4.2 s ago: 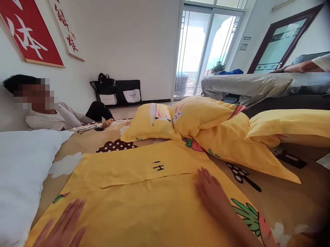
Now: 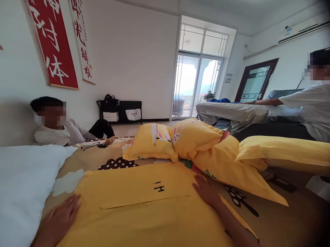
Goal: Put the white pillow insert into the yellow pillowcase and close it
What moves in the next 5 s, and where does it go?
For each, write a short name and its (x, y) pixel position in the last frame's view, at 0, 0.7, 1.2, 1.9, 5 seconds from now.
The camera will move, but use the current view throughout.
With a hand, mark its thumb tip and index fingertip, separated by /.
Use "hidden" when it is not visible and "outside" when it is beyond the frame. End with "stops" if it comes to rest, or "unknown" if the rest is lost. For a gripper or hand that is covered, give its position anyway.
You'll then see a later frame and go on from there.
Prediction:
yellow pillowcase with "Hi" print: (144, 213) (144, 213) (144, 213) (144, 232) outside
right hand: (194, 183)/(194, 176) outside (185, 239)/(177, 223) (141, 227)/(141, 224) unknown

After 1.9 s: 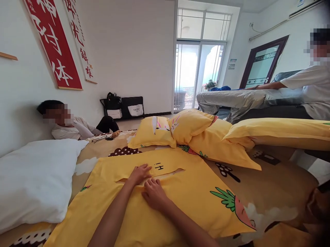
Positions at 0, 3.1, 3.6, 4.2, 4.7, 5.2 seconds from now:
yellow pillowcase with "Hi" print: (150, 200) (99, 196) stops
white pillow insert: (37, 177) hidden (194, 179) (205, 172) (209, 172) (211, 172)

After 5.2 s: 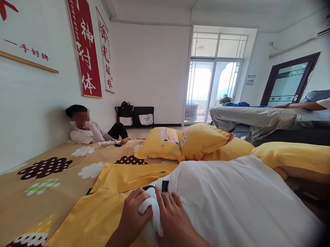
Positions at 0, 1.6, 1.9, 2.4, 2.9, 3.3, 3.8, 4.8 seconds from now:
yellow pillowcase with "Hi" print: (98, 209) hidden (113, 220) (109, 220) (108, 208) (105, 208) (106, 206) (110, 200)
white pillow insert: (227, 202) (202, 195) (202, 195) (201, 195) (203, 193) (199, 190) (204, 192) (204, 193)
right hand: (160, 237)/(153, 194) (151, 192)/(147, 189) (147, 191)/(139, 183) (142, 197)/(140, 187) (146, 173)/(147, 170) (143, 202)/(140, 189) (155, 196)/(144, 191) (147, 204)/(140, 196)

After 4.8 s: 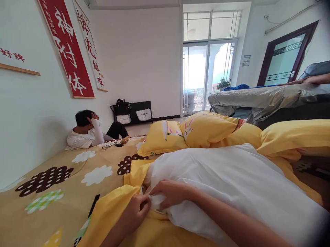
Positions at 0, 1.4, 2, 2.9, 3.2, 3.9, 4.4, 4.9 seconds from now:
yellow pillowcase with "Hi" print: (119, 209) (130, 205) (132, 192) (138, 194) (137, 195) (144, 210) (118, 204) (111, 207)
white pillow insert: (222, 189) (231, 184) (225, 184) (235, 186) (235, 188) (236, 193) (201, 195) (189, 198)
left hand: (150, 202)/(147, 211) (167, 199)/(164, 205) (161, 198)/(160, 207) (157, 163)/(160, 157) (168, 166)/(170, 159) (164, 162)/(161, 169) (147, 145)/(145, 151) (137, 176)/(133, 184)
right hand: (160, 207)/(151, 200) (191, 212)/(195, 218) (168, 172)/(171, 166) (163, 185)/(165, 188) unknown

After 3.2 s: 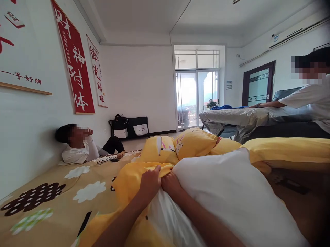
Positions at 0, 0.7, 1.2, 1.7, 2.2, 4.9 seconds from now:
yellow pillowcase with "Hi" print: (129, 206) (134, 223) (110, 215) (103, 221) (102, 209) (109, 222)
white pillow insert: (213, 197) (213, 201) (186, 205) (176, 209) (180, 200) (159, 191)
left hand: (158, 178)/(160, 172) (155, 175)/(152, 182) (141, 158)/(138, 164) (130, 189)/(125, 197) (130, 171)/(133, 168) (93, 212)/(91, 213)

